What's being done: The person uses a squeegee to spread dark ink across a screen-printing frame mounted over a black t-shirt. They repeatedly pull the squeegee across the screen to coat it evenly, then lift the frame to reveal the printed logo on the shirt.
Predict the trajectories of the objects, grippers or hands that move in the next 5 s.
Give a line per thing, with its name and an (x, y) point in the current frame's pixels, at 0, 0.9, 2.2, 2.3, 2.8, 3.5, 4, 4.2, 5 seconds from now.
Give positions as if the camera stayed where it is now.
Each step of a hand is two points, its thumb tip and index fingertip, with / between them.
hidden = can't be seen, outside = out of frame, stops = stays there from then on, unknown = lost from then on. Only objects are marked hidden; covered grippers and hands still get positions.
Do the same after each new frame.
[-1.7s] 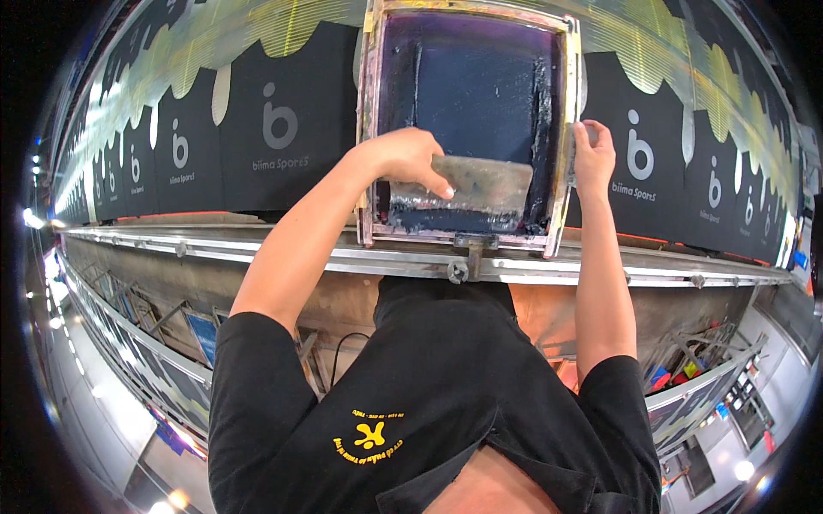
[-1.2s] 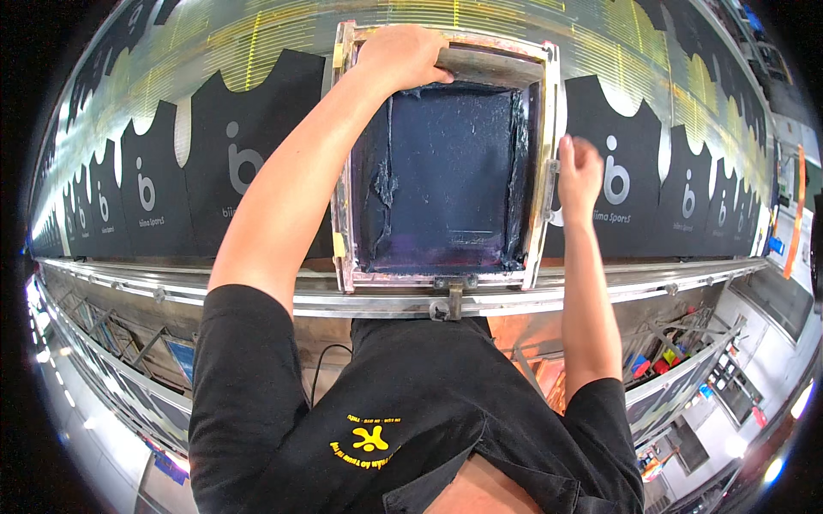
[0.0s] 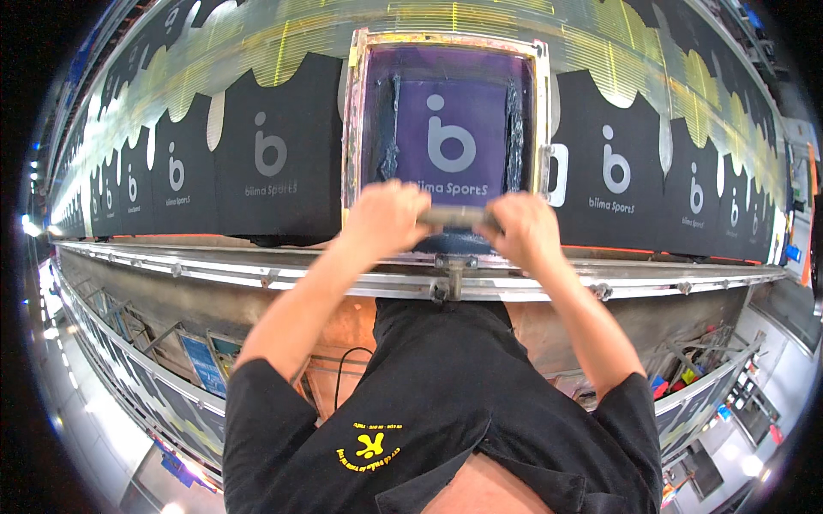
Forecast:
ink-stained squeegee: (450, 217) (451, 193) (463, 73) (462, 73) (456, 112) (458, 206) (468, 102) (458, 75) (411, 234)
screen-printing frame with purple mesh: (447, 141) (447, 141) (447, 141) (447, 141) (447, 141) (447, 141) (451, 148) (449, 146) (406, 140)
left hand: (429, 228)/(418, 208) (433, 207)/(414, 190) (443, 80)/(429, 64) (442, 80)/(426, 66) (443, 125)/(427, 110) (447, 230)/(429, 207) (450, 117)/(441, 95) (444, 88)/(435, 75) (379, 245)/(391, 221)
right hand: (479, 226)/(494, 215) (472, 205)/(491, 188) (524, 120)/(546, 102) (522, 110)/(543, 94) (475, 126)/(499, 117) (470, 222)/(498, 208) (566, 148)/(573, 148) (564, 143)/(562, 145) (541, 119)/(542, 116)

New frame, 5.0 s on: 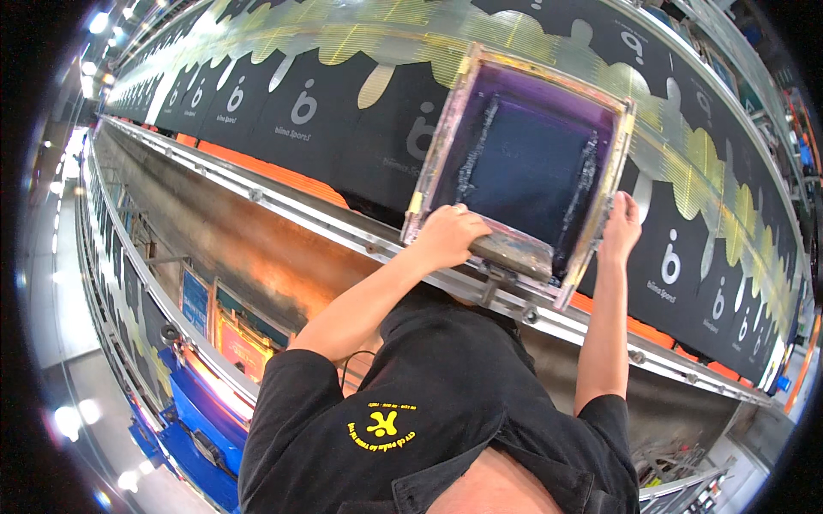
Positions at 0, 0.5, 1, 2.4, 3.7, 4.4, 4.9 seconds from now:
ink-stained squeegee: (499, 248) (506, 234) (548, 116) (552, 108) (501, 230) (530, 187) (547, 124)
left hand: (469, 248)/(488, 232) (475, 232)/(487, 217) (531, 117)/(524, 100) (539, 121)/(525, 100) (488, 228)/(475, 210) (507, 196)/(498, 172) (528, 131)/(523, 116)
right hand: (618, 195)/(619, 194) (592, 211)/(598, 209) (597, 175)/(611, 178) (565, 128)/(583, 128) (511, 238)/(535, 236) (596, 200)/(593, 205) (605, 200)/(601, 206)

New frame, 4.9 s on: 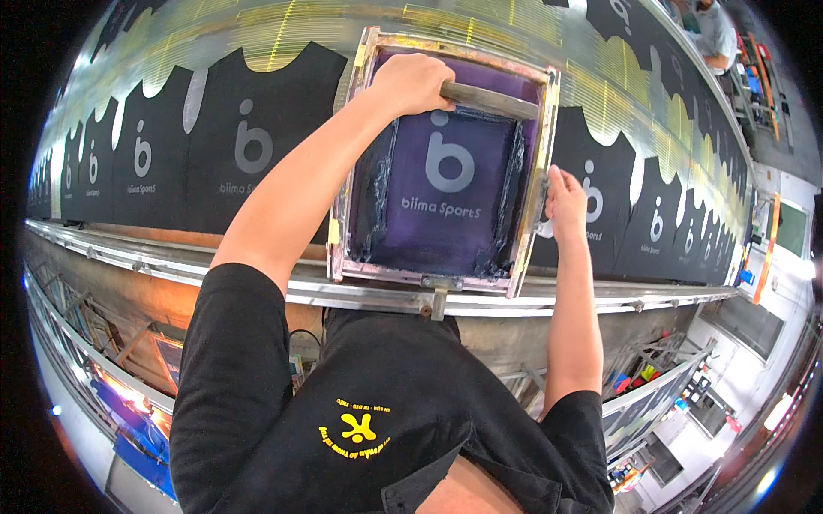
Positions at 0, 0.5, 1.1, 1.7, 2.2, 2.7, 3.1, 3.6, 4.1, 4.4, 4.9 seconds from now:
ink-stained squeegee: (469, 98) (431, 256) (255, 241) (277, 69) (274, 93) (250, 239) (251, 156) (257, 179) (273, 71) (258, 175) (268, 206)
screen-printing frame with purple mesh: (445, 162) (436, 172) (267, 143) (272, 149) (251, 154) stops
left hand: (448, 111)/(438, 93) (390, 262)/(402, 250) (226, 256)/(236, 230) (257, 84)/(256, 74) (258, 105)/(245, 94) (227, 250)/(230, 228) (235, 172)/(227, 160) (239, 184)/(233, 175) (253, 95)/(247, 83) (245, 181)/(233, 171) (257, 229)/(246, 206)
right hand: (551, 167)/(546, 171) (565, 142)/(557, 143) (373, 135)/(381, 135) (362, 134)/(384, 136) (282, 105)/(308, 90) (276, 258)/(272, 248) (271, 168)/(288, 153) (283, 185)/(286, 168) (285, 87)/(310, 72) (275, 179)/(289, 165) (276, 221)/(309, 211)

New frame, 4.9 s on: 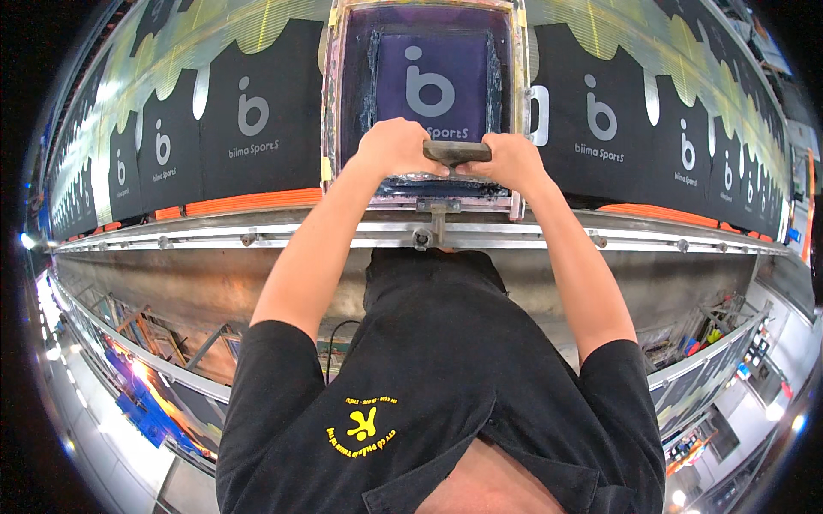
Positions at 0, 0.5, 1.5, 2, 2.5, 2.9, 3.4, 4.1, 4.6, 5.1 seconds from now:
ink-stained squeegee: (450, 154) (447, 41) (359, 177) (261, 190) (257, 182) (260, 182) (263, 178) (263, 174) (267, 177) (272, 174)
screen-printing frame with purple mesh: (427, 103) (427, 103) (357, 89) (270, 116) (278, 125) stops
left hand: (443, 176)/(417, 156) (430, 56)/(414, 40) (339, 195)/(336, 169) (247, 207)/(250, 186) (240, 195)/(241, 176) (244, 195)/(245, 180) (245, 194)/(245, 180) (243, 188)/(243, 175) (244, 189)/(244, 176) (265, 184)/(267, 168)
right hand: (462, 169)/(493, 159) (554, 103)/(559, 109) (482, 59)/(486, 60) (357, 90)/(372, 85) (199, 127)/(209, 122) unknown

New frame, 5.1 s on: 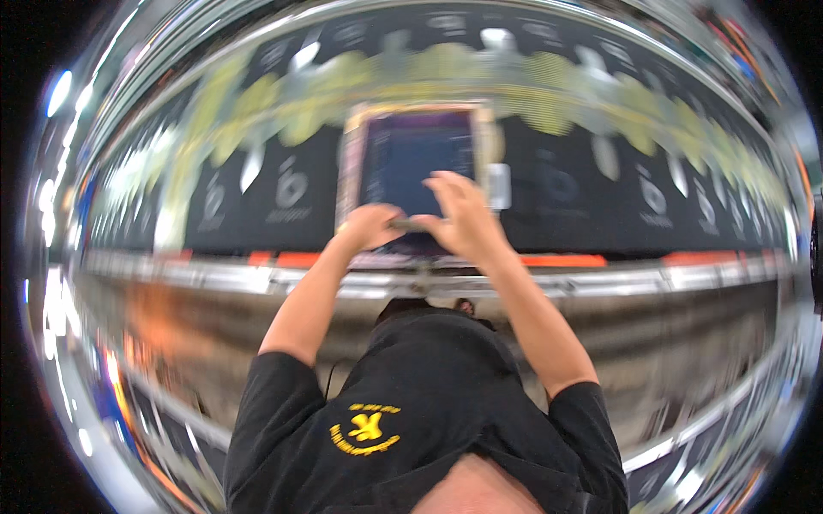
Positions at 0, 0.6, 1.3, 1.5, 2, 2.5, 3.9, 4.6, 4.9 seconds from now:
ink-stained squeegee: (411, 225) (426, 235) (439, 244) (441, 245) (435, 247) stops
left hand: (405, 233)/(406, 220) (341, 229)/(321, 207) (325, 224)/(312, 203) stops
right hand: (420, 217)/(431, 184) (447, 240)/(444, 223) (460, 248)/(456, 227) (462, 250)/(455, 227) (458, 254)/(451, 231) (457, 254)/(452, 233) (449, 261)/(446, 237) (454, 253)/(449, 231) (454, 251)/(448, 229)

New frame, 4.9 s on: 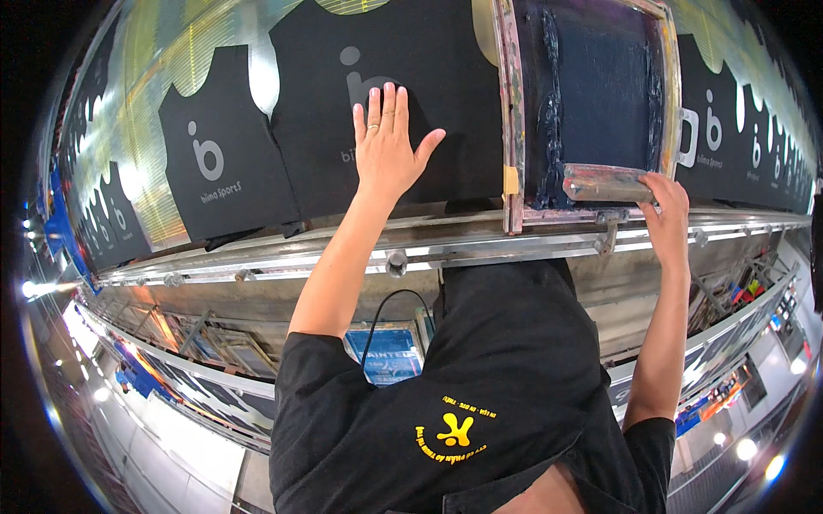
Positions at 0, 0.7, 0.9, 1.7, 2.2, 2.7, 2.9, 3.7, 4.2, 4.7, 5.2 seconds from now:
left hand: (442, 134)/(400, 90) (436, 131)/(399, 93) (436, 129)/(402, 94) (434, 126)/(403, 94) (434, 126)/(403, 92) (431, 125)/(402, 98) (426, 129)/(400, 103) (429, 130)/(405, 96) (430, 126)/(404, 97) (438, 127)/(394, 87) (451, 141)/(415, 94)

